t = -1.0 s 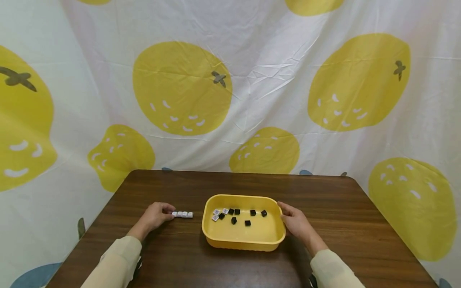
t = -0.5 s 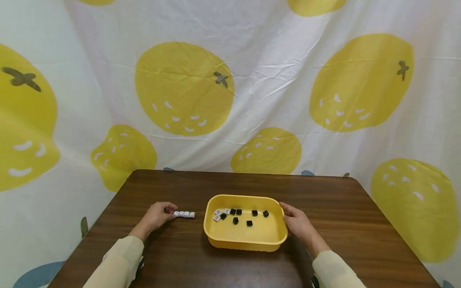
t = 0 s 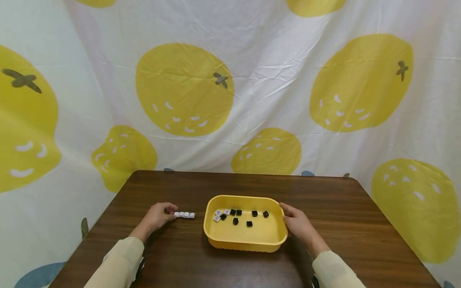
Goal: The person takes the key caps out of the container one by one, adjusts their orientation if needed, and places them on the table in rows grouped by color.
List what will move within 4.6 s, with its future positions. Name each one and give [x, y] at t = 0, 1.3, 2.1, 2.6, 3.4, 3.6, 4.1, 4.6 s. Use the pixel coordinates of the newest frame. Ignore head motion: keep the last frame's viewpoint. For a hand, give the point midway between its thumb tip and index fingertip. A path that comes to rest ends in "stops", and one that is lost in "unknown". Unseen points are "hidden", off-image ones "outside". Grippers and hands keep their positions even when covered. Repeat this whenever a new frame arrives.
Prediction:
white key cap: [227, 212] [227, 212] hidden hidden [232, 209] [235, 207] [237, 204] [237, 204]
left hand: [183, 209] [234, 197] [232, 209] [230, 209] [234, 207] [236, 206] [241, 202] [240, 200]

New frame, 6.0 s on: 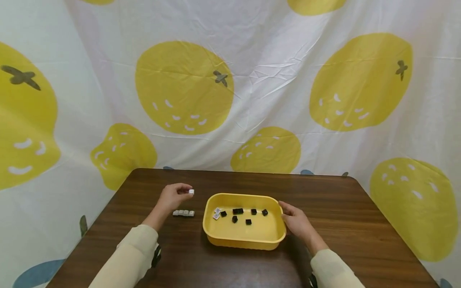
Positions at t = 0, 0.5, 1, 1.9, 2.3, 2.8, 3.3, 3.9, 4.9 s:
white key cap: [192, 192] [171, 202] [168, 210] stops
left hand: [197, 190] [178, 199] [175, 207] [177, 208] [177, 207] [181, 196] [207, 193] [228, 195] [221, 209]

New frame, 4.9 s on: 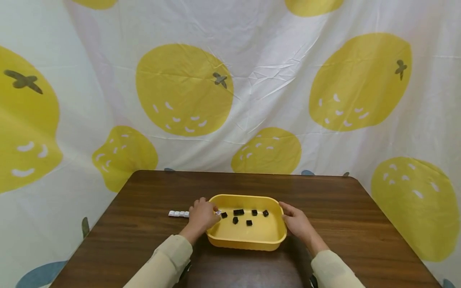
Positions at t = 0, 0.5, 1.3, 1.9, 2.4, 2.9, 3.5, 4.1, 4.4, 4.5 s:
white key cap: [219, 218] [220, 218] [222, 213] [228, 204] [230, 204] [228, 203] [225, 199] [200, 195] [177, 197] [174, 198]
left hand: [222, 210] [222, 216] [224, 209] [232, 202] [233, 202] [232, 199] [228, 195] [206, 193] [184, 194] [181, 195]

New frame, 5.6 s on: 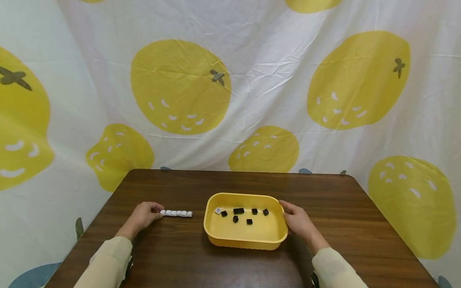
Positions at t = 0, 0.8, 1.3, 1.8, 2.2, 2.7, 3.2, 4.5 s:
white key cap: [218, 210] [218, 210] [218, 210] [218, 210] [218, 210] [219, 212] [219, 213] [225, 197]
left hand: [170, 209] [170, 205] [194, 192] [219, 197] [224, 204] [222, 208] [221, 210] [229, 194]

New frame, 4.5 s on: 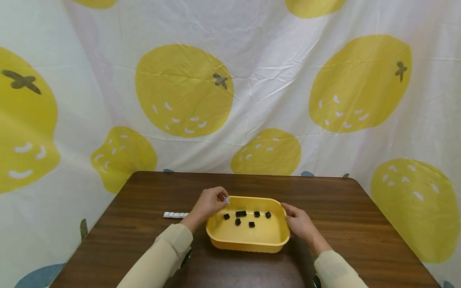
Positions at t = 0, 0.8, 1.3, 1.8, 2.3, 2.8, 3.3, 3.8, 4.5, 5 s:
white key cap: [227, 200] [224, 197] [218, 194] [198, 193] [169, 195] [158, 208] [160, 214] stops
left hand: [231, 197] [229, 194] [222, 190] [205, 190] [177, 193] [166, 207] [167, 211] [169, 210] [168, 206] [165, 208]

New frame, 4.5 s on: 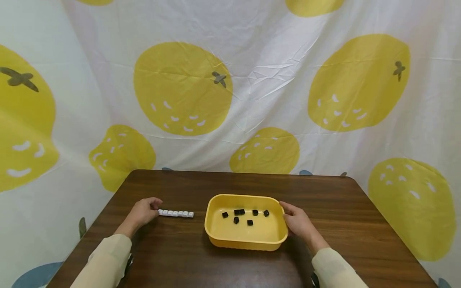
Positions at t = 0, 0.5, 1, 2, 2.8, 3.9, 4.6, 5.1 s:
black key cap: [236, 220] [236, 220] [236, 220] [236, 220] [238, 221] [198, 204] [188, 228] [188, 230]
left hand: [167, 205] [163, 206] [185, 191] [240, 207] [242, 219] [206, 201] [195, 226] [194, 227]

